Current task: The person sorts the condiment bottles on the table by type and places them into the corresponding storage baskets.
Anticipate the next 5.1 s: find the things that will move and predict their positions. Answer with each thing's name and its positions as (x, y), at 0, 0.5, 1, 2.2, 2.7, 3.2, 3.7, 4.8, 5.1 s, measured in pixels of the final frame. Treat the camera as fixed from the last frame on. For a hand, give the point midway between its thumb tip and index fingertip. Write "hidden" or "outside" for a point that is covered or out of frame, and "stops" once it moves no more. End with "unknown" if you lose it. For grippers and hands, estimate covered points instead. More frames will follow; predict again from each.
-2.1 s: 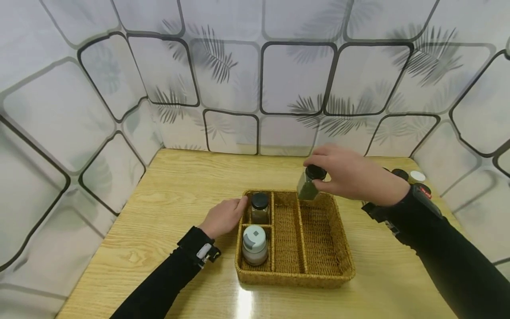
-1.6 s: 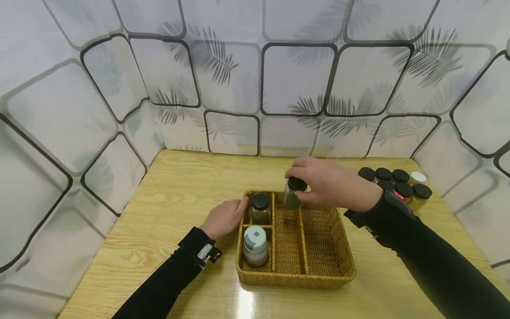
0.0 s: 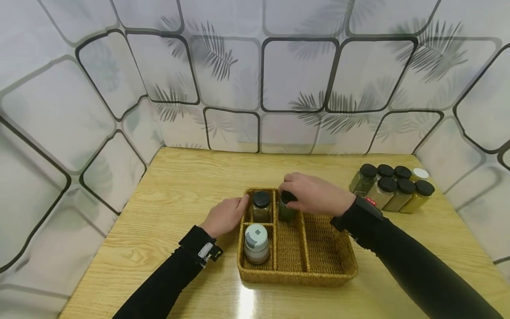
right hand: (283, 200) (283, 197) (283, 197) (308, 186) (334, 176) (351, 170) (360, 172) stops

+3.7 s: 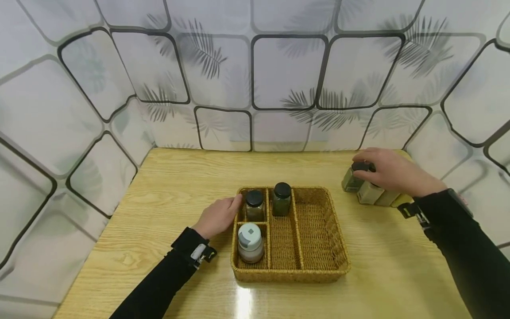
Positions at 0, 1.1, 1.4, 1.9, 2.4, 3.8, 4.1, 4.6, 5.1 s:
green herb jar with black lid: (354, 177) (351, 176) (352, 175) (352, 176) (351, 176) (336, 177) (328, 182) (305, 193) (287, 204)
right hand: (352, 168) (352, 169) (352, 169) (352, 170) (352, 167) (336, 169) (327, 174) (305, 183) (289, 194)

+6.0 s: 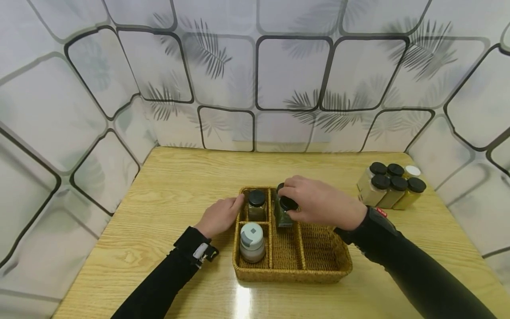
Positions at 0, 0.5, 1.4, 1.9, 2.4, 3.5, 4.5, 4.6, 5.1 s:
right hand: (283, 204) (281, 208) (280, 209) (279, 208) (281, 205) (323, 184) (355, 172) (358, 172) (367, 176)

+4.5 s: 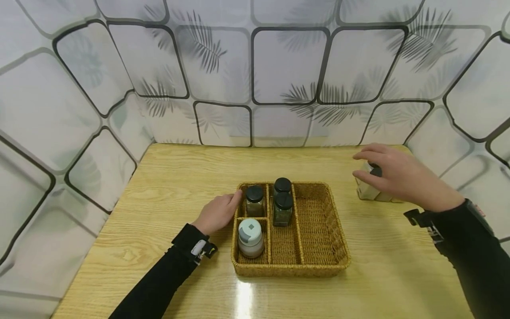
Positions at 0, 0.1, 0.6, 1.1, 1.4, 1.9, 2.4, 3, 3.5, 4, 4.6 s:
right hand: (353, 167) (356, 167) (365, 171) (368, 178) (369, 180) (370, 178) (371, 178) (372, 177) (370, 179) (370, 178) (360, 177)

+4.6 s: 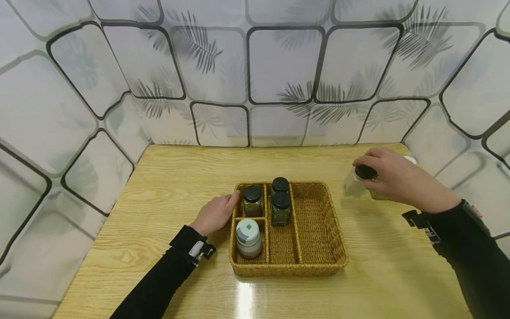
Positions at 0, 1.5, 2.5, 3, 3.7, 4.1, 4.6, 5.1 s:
pale powder jar with black lid: (359, 181) (302, 209) (282, 226) (281, 227) (280, 229) (280, 229) (280, 228) (282, 225)
right hand: (357, 175) (301, 204) (280, 219) (279, 221) (277, 222) (276, 222) (275, 222) (290, 212)

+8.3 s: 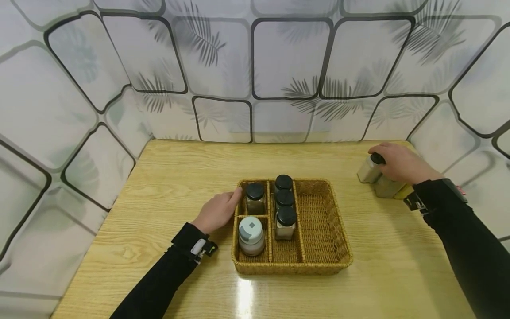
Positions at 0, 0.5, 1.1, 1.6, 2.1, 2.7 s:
pale powder jar with black lid: (371, 168) (370, 168) (366, 165) (360, 168) (344, 178) (324, 200)
right hand: (372, 160) (371, 160) (366, 157) (357, 161) (345, 172) (326, 194)

